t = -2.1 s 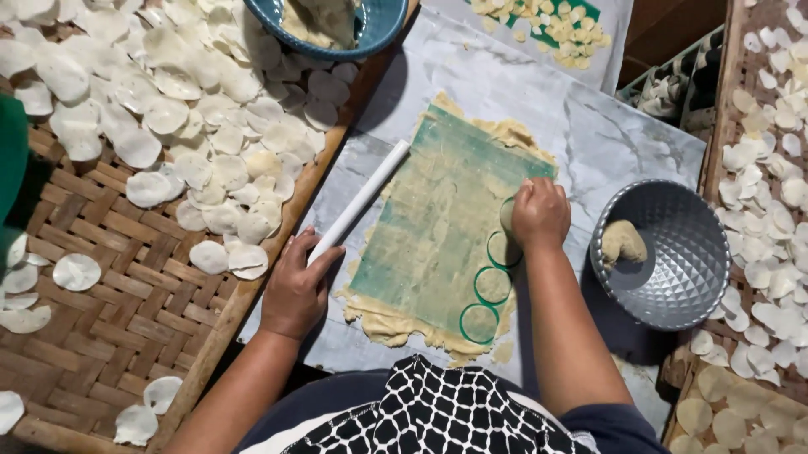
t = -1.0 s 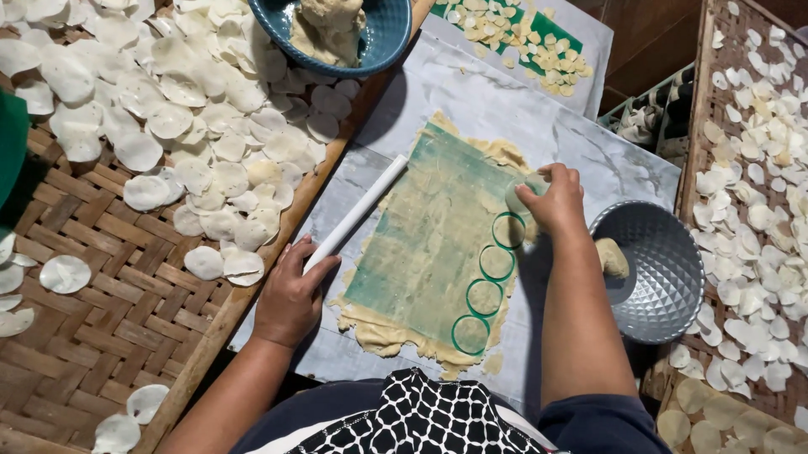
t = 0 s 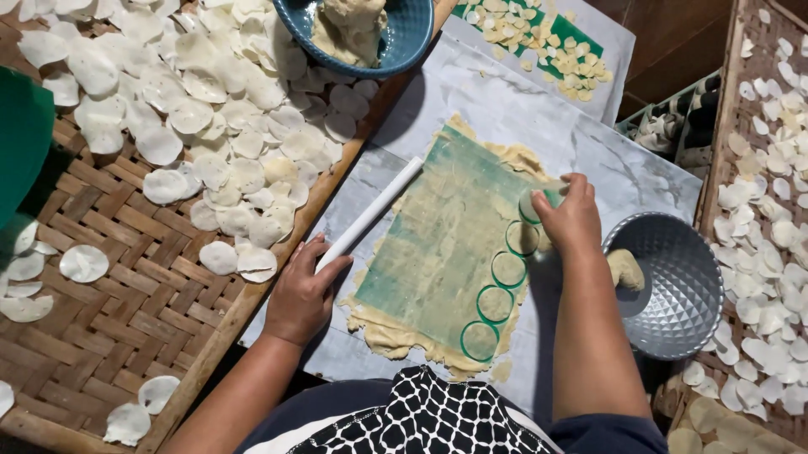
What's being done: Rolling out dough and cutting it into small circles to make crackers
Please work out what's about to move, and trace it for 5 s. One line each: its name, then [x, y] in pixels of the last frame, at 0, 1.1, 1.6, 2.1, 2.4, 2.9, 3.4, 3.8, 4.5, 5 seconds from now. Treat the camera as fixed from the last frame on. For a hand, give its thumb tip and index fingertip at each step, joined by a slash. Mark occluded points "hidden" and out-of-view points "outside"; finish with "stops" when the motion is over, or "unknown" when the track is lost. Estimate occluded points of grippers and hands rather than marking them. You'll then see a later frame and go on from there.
small translucent plastic cup: [539, 204] [512, 183] [509, 182] [519, 183] [524, 215] [509, 215] [500, 212] stops
right hand: [536, 196]/[564, 181] [500, 188]/[525, 160] [497, 181]/[521, 165] [508, 186]/[530, 162] [508, 233]/[533, 196] [496, 224]/[518, 188] [489, 220]/[504, 194] [487, 220]/[501, 196] stops

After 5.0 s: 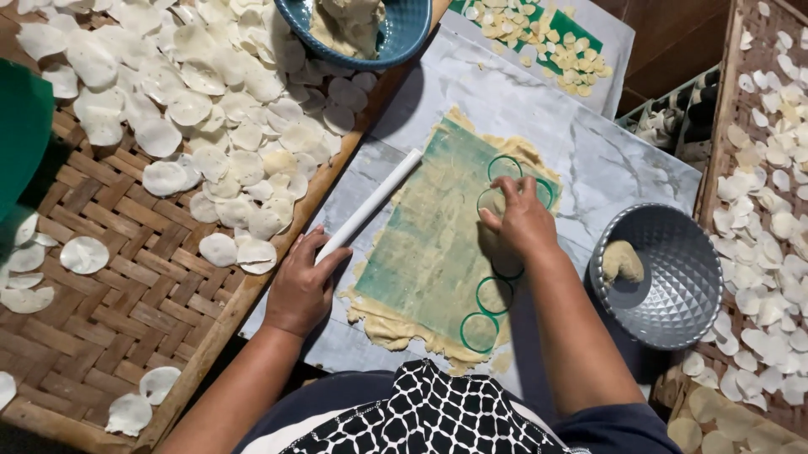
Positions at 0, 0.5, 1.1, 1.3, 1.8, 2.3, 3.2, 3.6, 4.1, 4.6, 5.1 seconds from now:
small translucent plastic cup: [495, 203] [496, 253] [481, 239] [478, 235] [477, 236] [496, 234] [469, 275] [464, 271] [461, 269] [488, 272] [461, 317]
right hand: [485, 212]/[496, 187] [483, 266]/[502, 227] [471, 247]/[486, 216] [468, 244]/[482, 217] [466, 243]/[481, 221] [485, 240]/[503, 213] [459, 290]/[484, 255] [449, 278]/[474, 249] [447, 278]/[466, 253] [473, 283]/[497, 247] [448, 333]/[466, 291]

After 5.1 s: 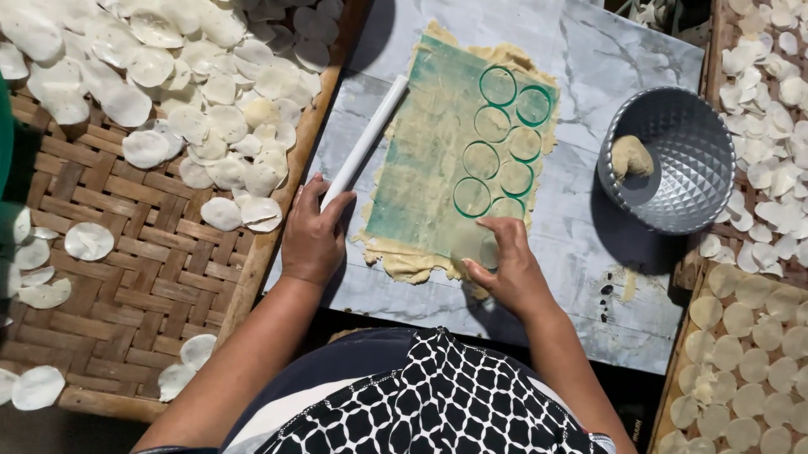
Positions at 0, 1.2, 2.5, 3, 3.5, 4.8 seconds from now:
small translucent plastic cup: [476, 246] [460, 237] [459, 238] [459, 237] [459, 237] [602, 235]
right hand: [465, 264]/[477, 220] [445, 244]/[463, 217] [444, 246]/[463, 218] [443, 246]/[463, 218] [444, 247]/[462, 217] [587, 224]/[624, 215]

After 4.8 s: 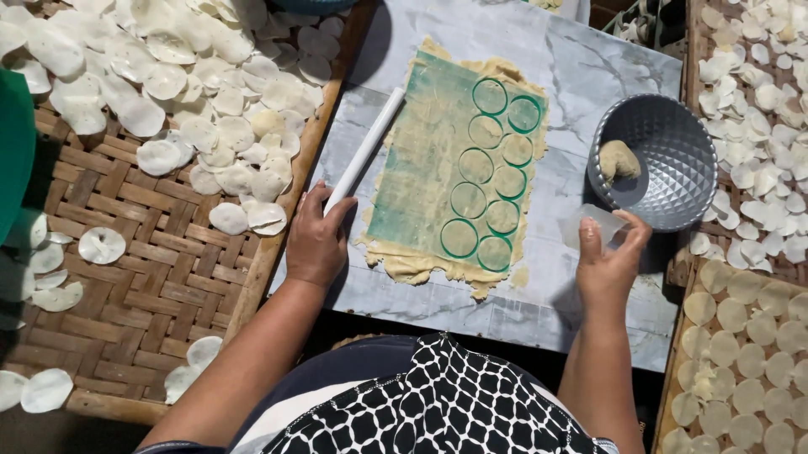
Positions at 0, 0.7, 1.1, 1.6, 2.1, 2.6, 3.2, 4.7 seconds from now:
small translucent plastic cup: [593, 228] [439, 232] [425, 232] [417, 233] [418, 233] [464, 184] [435, 197] [430, 197]
right hand: [579, 218]/[613, 209] [426, 249]/[440, 207] [418, 248]/[428, 212] [403, 238]/[416, 212] [403, 241]/[416, 216] [454, 192]/[459, 166] [424, 205]/[434, 177] [420, 204]/[431, 182]

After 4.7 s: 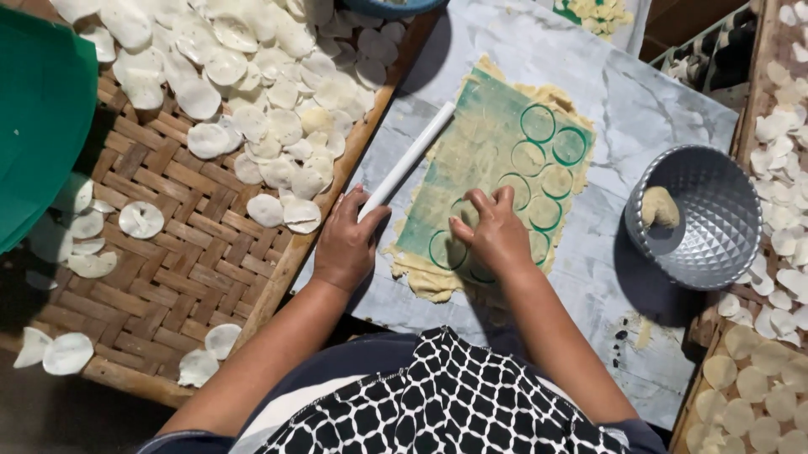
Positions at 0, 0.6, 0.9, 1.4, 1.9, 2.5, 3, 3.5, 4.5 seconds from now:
small translucent plastic cup: [465, 216] [498, 176] [489, 179] [484, 180] [483, 180] [510, 144] [499, 145] [497, 145] [518, 110]
right hand: [453, 221]/[468, 201] [488, 177]/[499, 157] [481, 177]/[492, 157] [471, 177]/[485, 161] [471, 177]/[486, 162] [500, 142]/[511, 122] [486, 143]/[500, 126] [484, 144]/[498, 129] [511, 103]/[520, 88]

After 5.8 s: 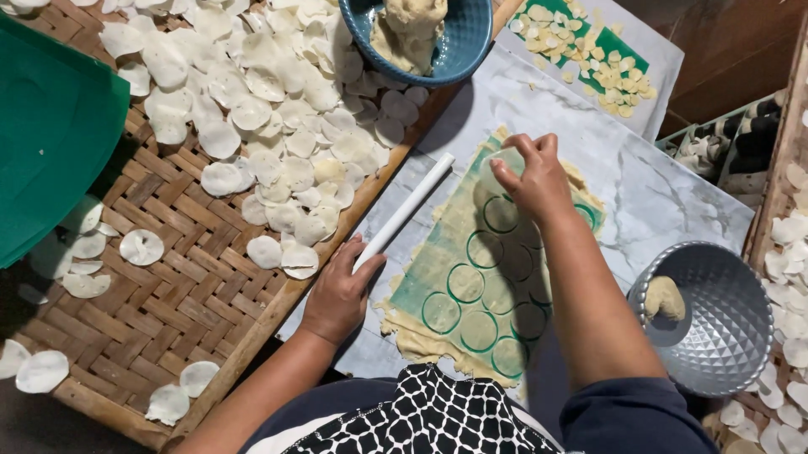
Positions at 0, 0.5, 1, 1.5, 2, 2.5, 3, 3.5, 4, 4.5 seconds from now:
small translucent plastic cup: [502, 170] [483, 179] [481, 181] [480, 181] [469, 215] [459, 217] [457, 215] [460, 214] [458, 241] [437, 260]
right hand: [494, 164]/[506, 147] [469, 173]/[483, 163] [469, 175]/[482, 165] [469, 172]/[482, 162] [462, 213]/[470, 190] [448, 220]/[457, 201] [446, 217]/[456, 200] [448, 216]/[458, 200] [449, 246]/[458, 218] [430, 263]/[439, 235]

